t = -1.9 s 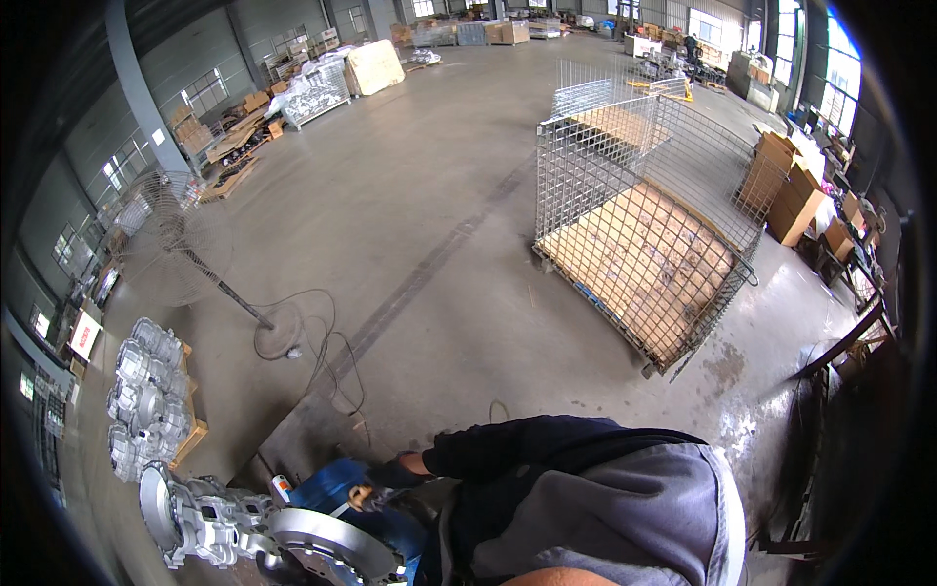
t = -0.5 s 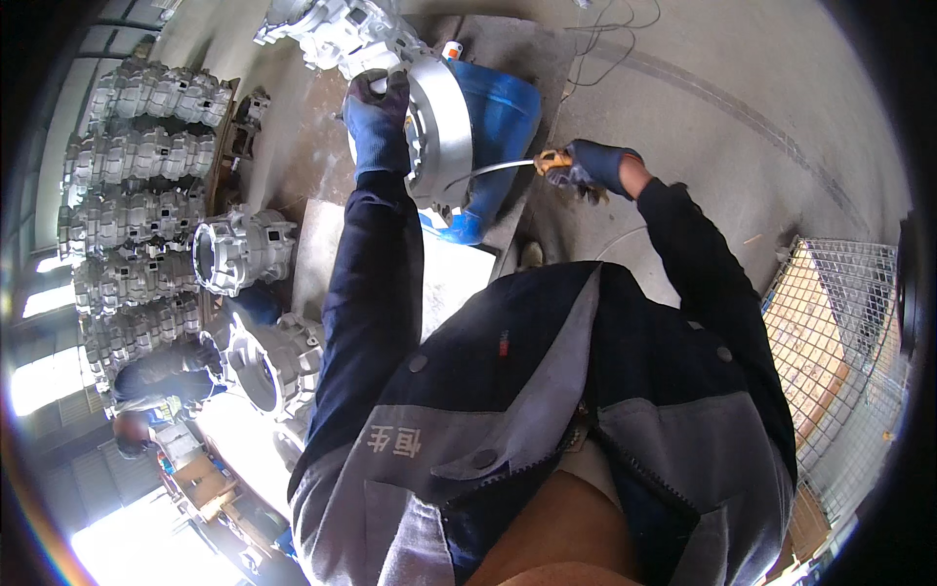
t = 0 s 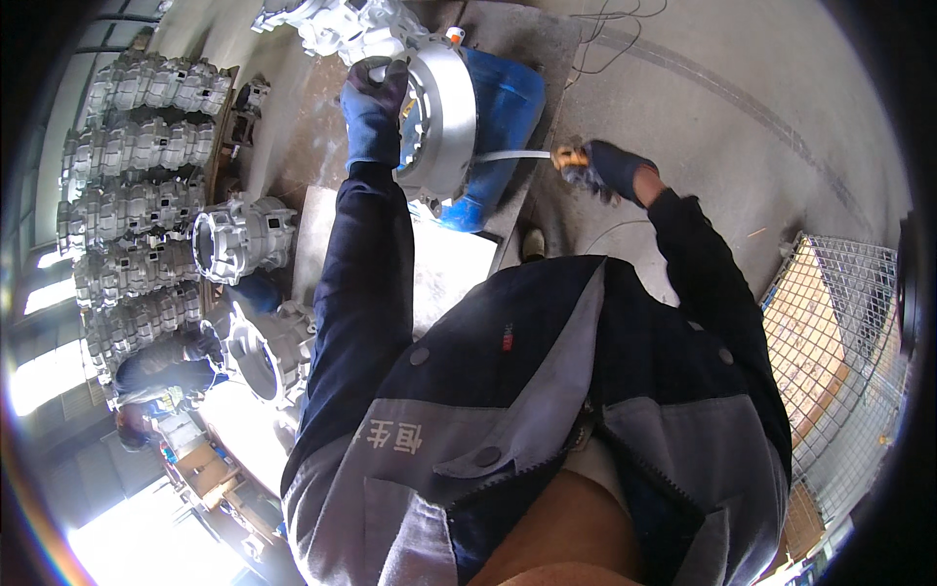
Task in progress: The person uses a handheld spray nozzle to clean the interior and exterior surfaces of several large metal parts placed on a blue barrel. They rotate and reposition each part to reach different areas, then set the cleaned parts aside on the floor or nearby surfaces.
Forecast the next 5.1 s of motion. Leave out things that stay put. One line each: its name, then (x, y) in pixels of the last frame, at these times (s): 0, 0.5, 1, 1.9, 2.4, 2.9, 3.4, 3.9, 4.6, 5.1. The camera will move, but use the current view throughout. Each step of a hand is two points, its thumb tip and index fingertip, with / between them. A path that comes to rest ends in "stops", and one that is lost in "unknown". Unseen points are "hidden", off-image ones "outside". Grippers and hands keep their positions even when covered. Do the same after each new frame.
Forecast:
orange spray gun with long metal nozzle: (565, 157) (559, 117) (602, 176) (577, 171) (563, 173) (566, 117) (551, 116) (549, 106) (570, 98) (569, 95)
left hand: (404, 63)/(388, 64) (397, 66)/(383, 65) (377, 56)/(371, 59) (367, 57)/(366, 60) (366, 58)/(368, 61) (362, 60)/(367, 66) (364, 61)/(369, 62) (368, 63)/(372, 59) (371, 62)/(378, 64) (378, 60)/(379, 59)
right hand: (560, 164)/(570, 166) (552, 131)/(561, 137) (590, 216)/(592, 209) (569, 205)/(587, 198) (562, 200)/(580, 190) (550, 141)/(559, 144) (536, 135)/(539, 136) (542, 122)/(544, 128) (552, 120)/(553, 126) (551, 115)/(551, 121)

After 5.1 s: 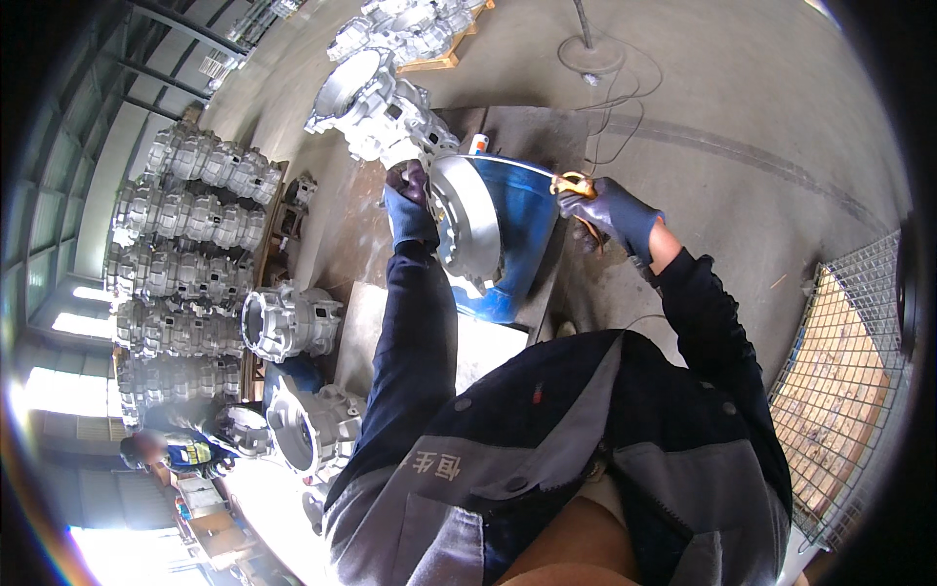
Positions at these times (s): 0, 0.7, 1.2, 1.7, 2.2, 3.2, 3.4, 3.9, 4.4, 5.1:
orange spray gun with long metal nozzle: (568, 185) (566, 171) (551, 172) (548, 171) (548, 172) (556, 173) (546, 180) (559, 188) (554, 198) (551, 197)
left hand: (415, 166)/(416, 166) (429, 176)/(408, 167) (427, 176)/(406, 167) (426, 177)/(408, 166) (425, 178)/(409, 166) (425, 177)/(404, 170) (424, 177)/(404, 169) (420, 177)/(401, 168) stops
right hand: (554, 203)/(556, 210) (554, 188)/(559, 197) (540, 185)/(542, 192) (541, 185)/(541, 190) (539, 185)/(540, 190) (541, 185)/(546, 195) (535, 192)/(539, 200) (541, 202)/(542, 208) stops

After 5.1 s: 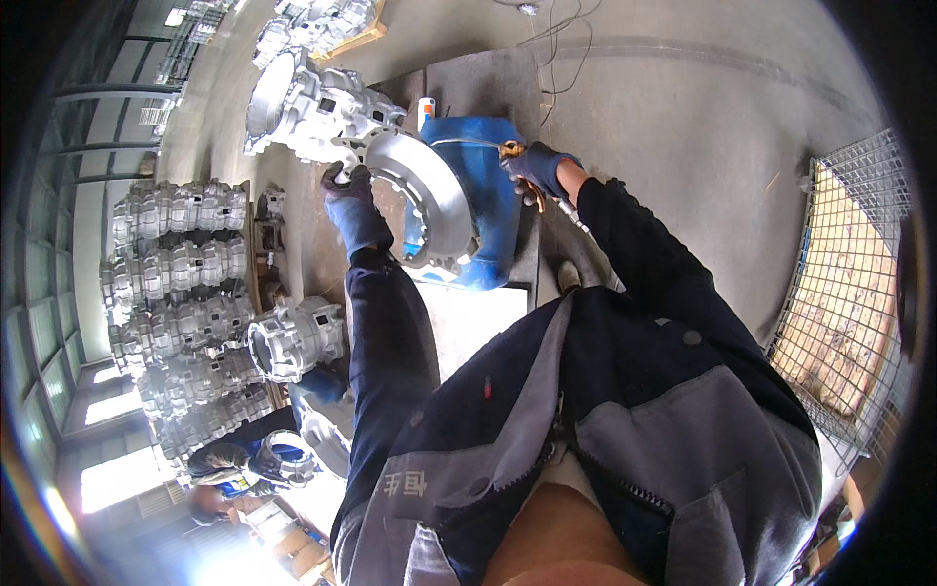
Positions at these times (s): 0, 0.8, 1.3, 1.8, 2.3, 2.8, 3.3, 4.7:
orange spray gun with long metal nozzle: (509, 149) (514, 149) (522, 153) (523, 175) (533, 185) (547, 185) (551, 207) (585, 271)
right hand: (498, 164)/(503, 169) (506, 169)/(513, 175) (508, 173)/(519, 177) (518, 187)/(526, 188) (526, 193)/(533, 199) (537, 205)/(541, 209) (548, 216)/(551, 217) (598, 292)/(594, 261)

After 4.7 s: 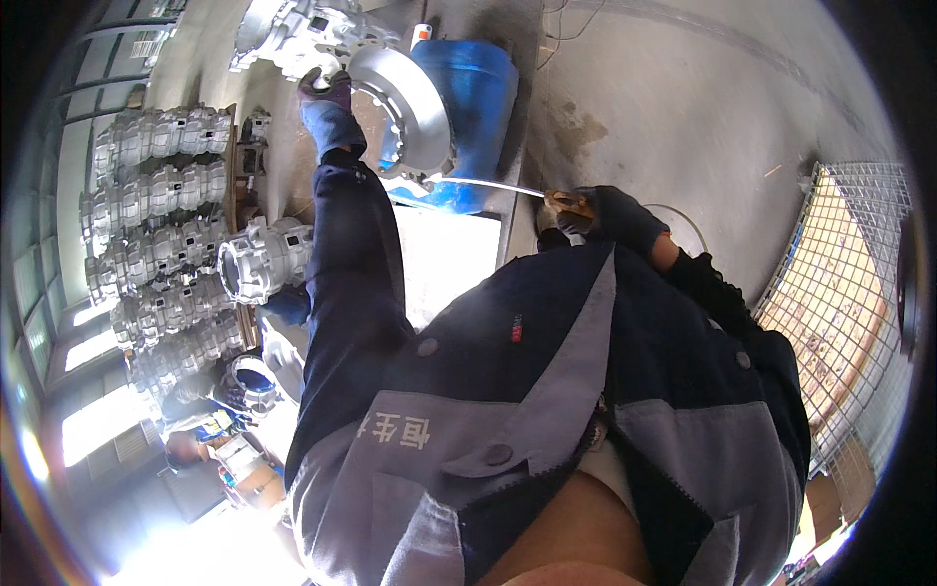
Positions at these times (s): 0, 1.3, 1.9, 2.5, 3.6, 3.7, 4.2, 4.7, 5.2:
orange spray gun with long metal nozzle: (562, 202) (546, 118) (523, 97) (503, 81) (504, 81) (503, 72) (482, 60) (496, 54) (497, 57)
left hand: (345, 72)/(319, 71) (328, 74)/(330, 70) (325, 81)/(331, 75) (328, 78)/(334, 72) (328, 78)/(331, 74) (326, 78)/(328, 73) (352, 73)/(331, 76) stops
right hand: (573, 225)/(573, 194) (531, 156)/(550, 145) (512, 120)/(532, 118) (496, 103)/(507, 98) (494, 101)/(498, 104) (490, 99)/(493, 102) (474, 78)/(480, 81) (484, 68)/(489, 73) (488, 71)/(494, 80)

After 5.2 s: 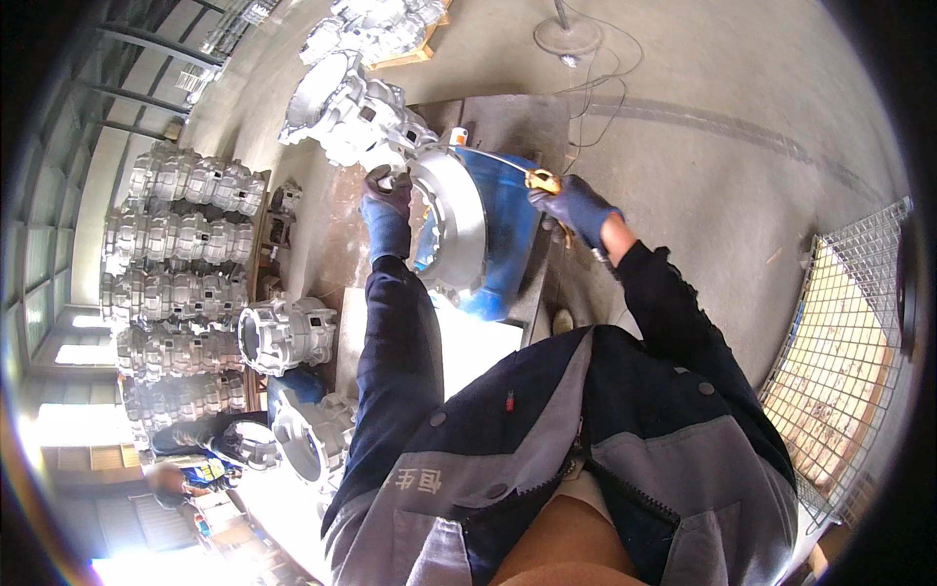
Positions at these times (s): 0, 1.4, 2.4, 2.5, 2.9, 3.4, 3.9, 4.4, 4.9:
orange spray gun with long metal nozzle: (539, 180) (539, 188) (548, 204) (545, 204) (547, 203) (561, 231) (590, 285) (561, 184) (638, 227)
left hand: (401, 177)/(385, 171) (393, 179)/(378, 176) (390, 182)/(373, 178) (391, 179)/(375, 176) (392, 179)/(376, 176) (391, 177)/(373, 173) (394, 177)/(378, 169) (377, 180)/(378, 178) (400, 241)/(398, 232)
right hand: (531, 194)/(534, 202) (529, 201)/(534, 207) (534, 219)/(536, 221) (535, 219)/(538, 221) (533, 217)/(535, 219) (553, 245)/(555, 249) (588, 299)/(592, 298) (554, 205)/(564, 216) (637, 248)/(623, 238)

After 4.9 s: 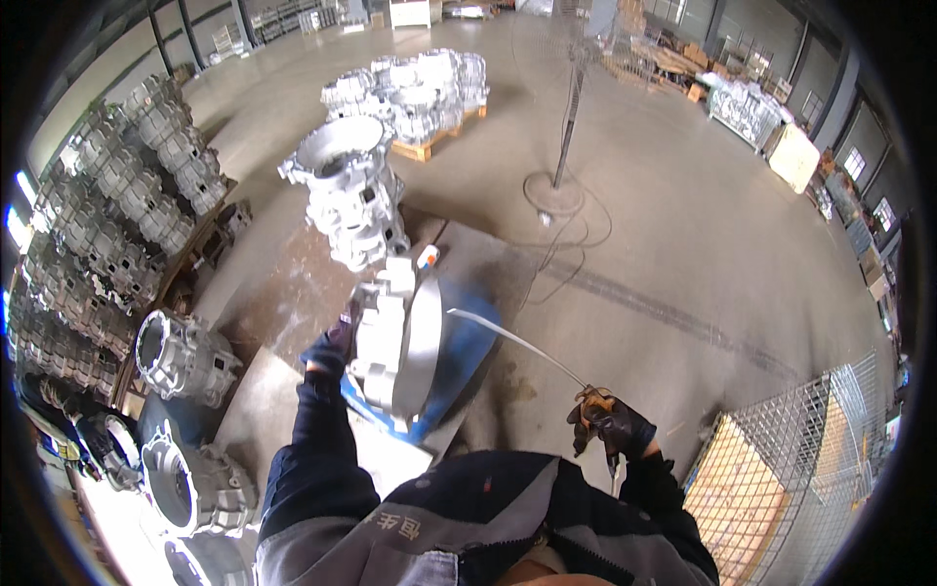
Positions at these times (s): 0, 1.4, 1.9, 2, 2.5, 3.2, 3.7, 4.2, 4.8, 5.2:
orange spray gun with long metal nozzle: (591, 400) (610, 344) (630, 368) (629, 372) (604, 366) (554, 401) (538, 421) (529, 428) (549, 445) (571, 452)
silver cast housing with smooth flared rim: (397, 340) (323, 161) (332, 141) (332, 141) (332, 154) stops
silver cast housing with bolt-hole ring: hidden hidden hidden hidden (323, 540) (312, 565) (309, 550) (323, 475) (329, 471) (332, 409)
left hand: (344, 331)/(343, 322) (341, 152)/(335, 145) (350, 130)/(346, 124) (357, 129)/(348, 118) (442, 370)/(437, 366) (349, 538)/(346, 544) (347, 526)/(341, 536) (370, 497)/(361, 493) (325, 471)/(329, 477) (312, 372)/(319, 373)
right hand: (587, 417)/(574, 405) (602, 349)/(598, 346) (606, 387)/(611, 377) (604, 393)/(610, 382) (597, 380)/(594, 366) (544, 402)/(535, 389) (542, 418)/(538, 405) (533, 446)/(529, 437) (539, 455)/(535, 443) (563, 458)/(561, 446)

